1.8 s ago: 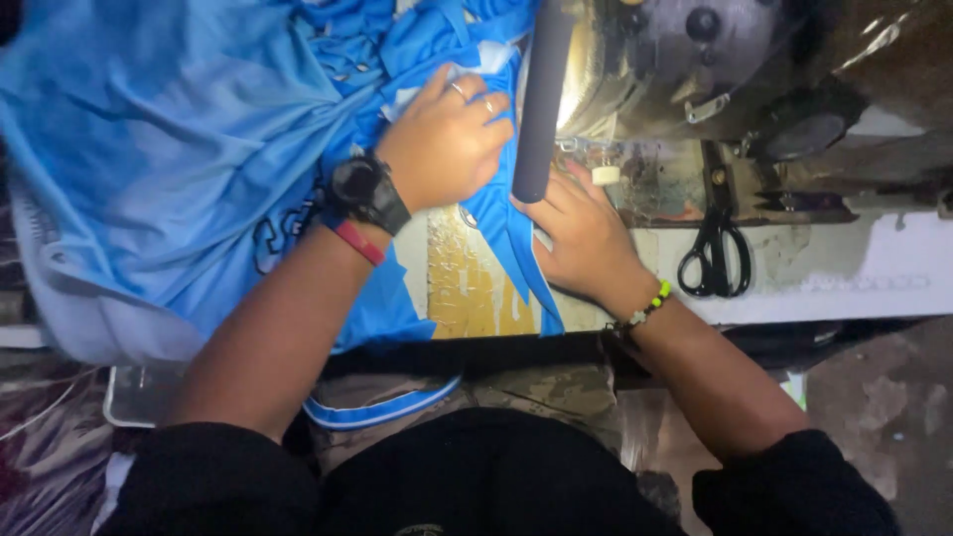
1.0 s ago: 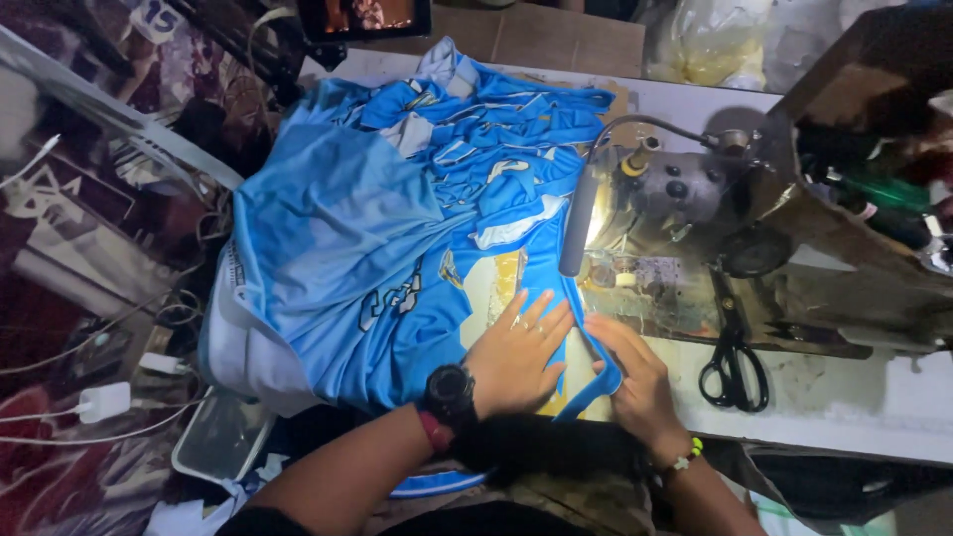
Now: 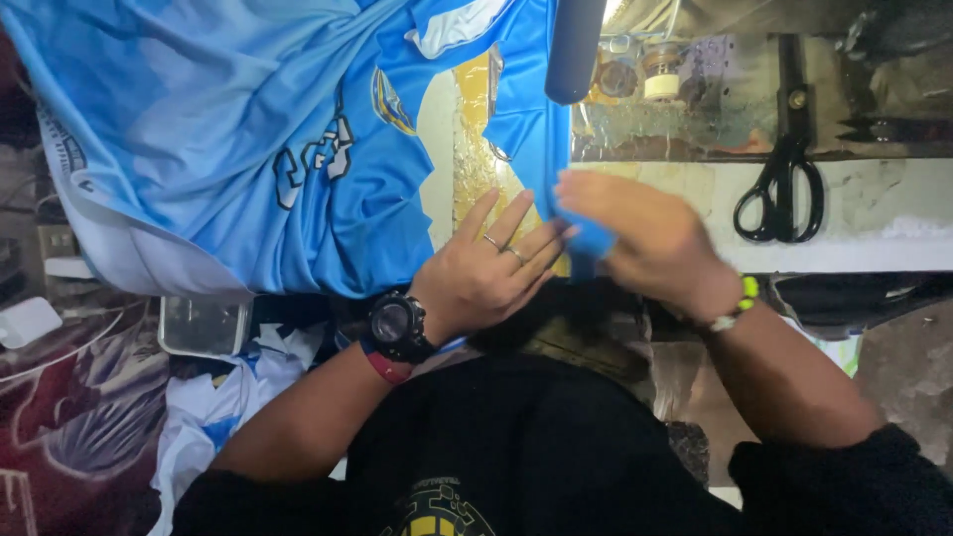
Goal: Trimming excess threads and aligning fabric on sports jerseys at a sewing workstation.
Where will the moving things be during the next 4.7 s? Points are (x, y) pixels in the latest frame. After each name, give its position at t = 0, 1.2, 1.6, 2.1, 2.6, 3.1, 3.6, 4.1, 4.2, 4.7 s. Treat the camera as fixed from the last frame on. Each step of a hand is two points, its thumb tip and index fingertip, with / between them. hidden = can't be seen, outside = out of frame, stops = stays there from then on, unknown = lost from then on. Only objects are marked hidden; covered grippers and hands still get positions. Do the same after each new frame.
blue sports jersey: (261, 134) (260, 122) (253, 124) (269, 93) (250, 95) (256, 107) stops
blue trim strip with white edge: (587, 246) (563, 239) (553, 234) (545, 231) (607, 200) (609, 201) (604, 201) (615, 204) (615, 204) (597, 210)
left hand: (554, 271)/(567, 237) (549, 278)/(551, 258) (544, 145)/(544, 131) (540, 79)/(547, 57) (540, 137)/(544, 119) (558, 194)/(573, 141) (561, 223)/(573, 163) (555, 213)/(555, 146) (554, 213)/(554, 146) (545, 195)/(543, 136)
right hand: (573, 224)/(566, 198) (562, 243)/(548, 218) (566, 248)/(550, 223) (561, 189)/(553, 171) (624, 123)/(615, 109) (637, 122)/(623, 110) (615, 137)/(605, 126) (637, 125)/(634, 113) (635, 126)/(626, 117) (611, 149)/(588, 142)

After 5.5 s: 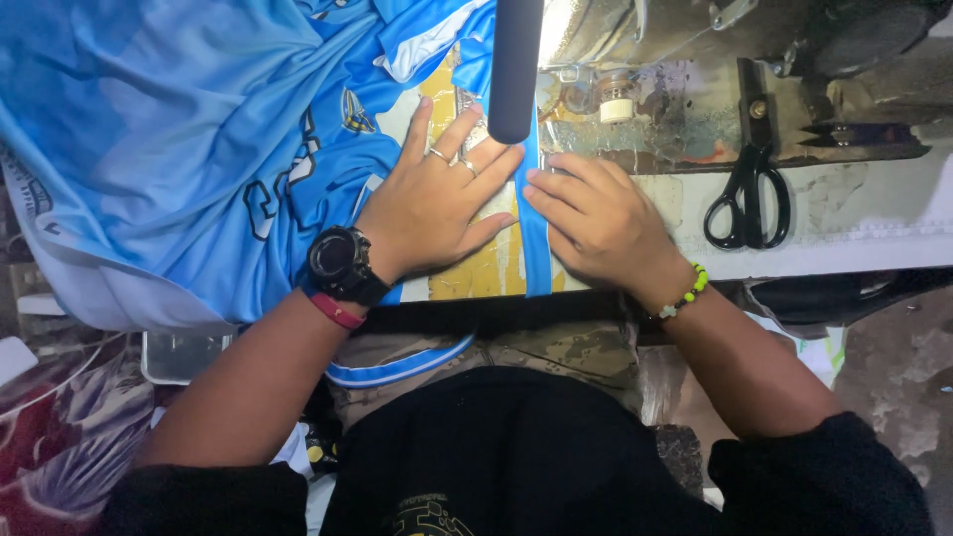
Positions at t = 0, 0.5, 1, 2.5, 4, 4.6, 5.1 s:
blue trim strip with white edge: (535, 238) (531, 238) (528, 232) (516, 247) (520, 240) (569, 312) (410, 398)
large black scissors: (752, 164) (752, 164) (752, 164) (745, 256) (756, 152) stops
left hand: (515, 215)/(514, 156) (512, 197)/(511, 148) (524, 130)/(508, 108) (526, 211)/(512, 231) (521, 160)/(521, 155) (542, 351)/(530, 349) (471, 402)/(485, 368)
right hand: (544, 207)/(527, 192) (541, 210)/(526, 184) (543, 180)/(528, 138) (766, 285)/(751, 292) (600, 210)/(612, 186) (594, 267)/(596, 248) (845, 170)/(834, 152)

